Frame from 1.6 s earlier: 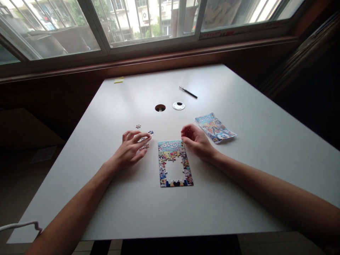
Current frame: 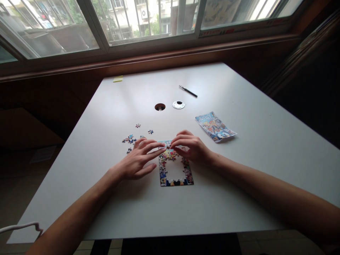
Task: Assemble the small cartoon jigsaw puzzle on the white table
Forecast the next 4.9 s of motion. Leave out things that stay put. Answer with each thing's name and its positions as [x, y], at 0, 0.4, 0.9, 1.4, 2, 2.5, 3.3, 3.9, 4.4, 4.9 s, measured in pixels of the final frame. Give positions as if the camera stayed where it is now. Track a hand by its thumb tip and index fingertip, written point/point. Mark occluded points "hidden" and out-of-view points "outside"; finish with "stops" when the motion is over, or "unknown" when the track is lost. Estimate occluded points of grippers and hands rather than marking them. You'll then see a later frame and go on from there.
small reddish jigsaw piece: [168, 147] [173, 143] [173, 146] [177, 157] [179, 158] [179, 158] [178, 156] stops
left hand: [155, 164]/[168, 150] [152, 163]/[165, 147] [150, 161]/[163, 148] [150, 161]/[163, 149] [150, 161]/[163, 151] [150, 161]/[163, 152] [150, 162]/[163, 152] [150, 162]/[163, 153] [147, 158]/[155, 153] [133, 145]/[135, 141]
right hand: [174, 149]/[171, 151] [178, 145]/[175, 142] [178, 149]/[177, 145] [182, 158]/[180, 155] [183, 159]/[181, 156] [183, 159]/[180, 156] [181, 155]/[180, 154] [179, 155]/[179, 153] [182, 148]/[182, 147] [183, 146]/[185, 144]

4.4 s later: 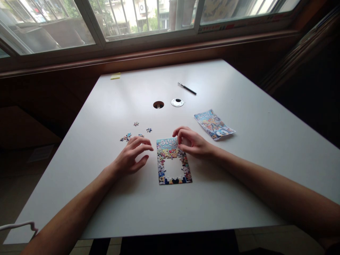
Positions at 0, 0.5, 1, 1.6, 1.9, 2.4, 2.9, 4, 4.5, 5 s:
left hand: [146, 156]/[153, 151] [131, 143]/[133, 139] [126, 142]/[128, 129] [123, 142]/[126, 127] [123, 142]/[127, 127] [122, 142]/[127, 126] [122, 143]/[123, 125] [136, 150]/[138, 146] [139, 149]/[138, 147] [139, 150]/[138, 148]

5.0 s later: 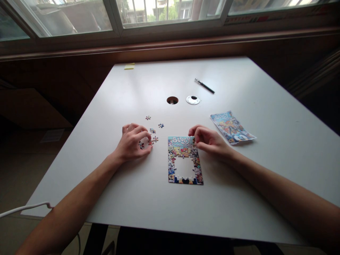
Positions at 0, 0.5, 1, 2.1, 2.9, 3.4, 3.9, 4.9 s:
red and orange jigsaw piece: [150, 142] [151, 143] [153, 147] [165, 154] [175, 158] [178, 158] stops
left hand: [150, 145]/[149, 142] [150, 144]/[150, 144] [152, 148]/[154, 147] [163, 157]/[165, 155] [172, 160]/[172, 160] [174, 162]/[178, 161] [175, 161]/[179, 161] [175, 167]/[178, 159]

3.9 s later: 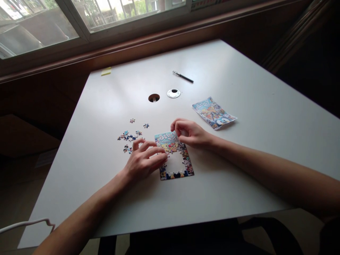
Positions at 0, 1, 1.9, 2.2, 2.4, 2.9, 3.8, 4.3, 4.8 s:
left hand: [163, 159]/[167, 158] [164, 165]/[166, 156] [155, 159]/[154, 130] [149, 156]/[150, 129] [146, 154]/[147, 128] [133, 144]/[143, 135] [125, 138]/[133, 135] [126, 138]/[132, 135] [125, 137]/[129, 130]

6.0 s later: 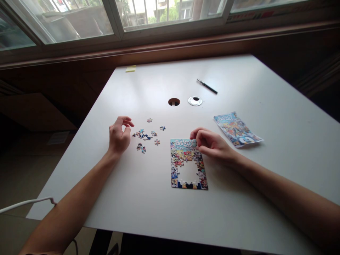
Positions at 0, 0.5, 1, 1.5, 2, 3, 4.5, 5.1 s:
dark multicolored jigsaw piece: [139, 147] [139, 147] [139, 147] [139, 147] [139, 147] [140, 145] [166, 155] [172, 157]
left hand: [128, 128]/[131, 121] [132, 128]/[137, 124] [134, 129]/[140, 127] [135, 129]/[140, 127] [137, 139]/[141, 138] [138, 147]/[140, 145] [163, 156]/[165, 155] [168, 158]/[173, 159]

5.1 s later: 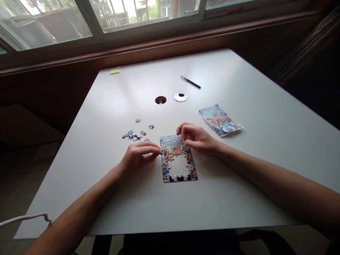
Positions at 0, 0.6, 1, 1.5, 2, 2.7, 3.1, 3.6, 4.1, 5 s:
dark multicolored jigsaw piece: [161, 154] [175, 161] [178, 157] stops
left hand: [157, 155]/[162, 155] [170, 163]/[176, 162] [172, 159]/[177, 159] [171, 158]/[177, 158] [168, 159]/[175, 158] [166, 161]/[177, 155] [167, 162]/[175, 159] [168, 162]/[175, 159] [151, 150]/[149, 154] [127, 135]/[126, 138]

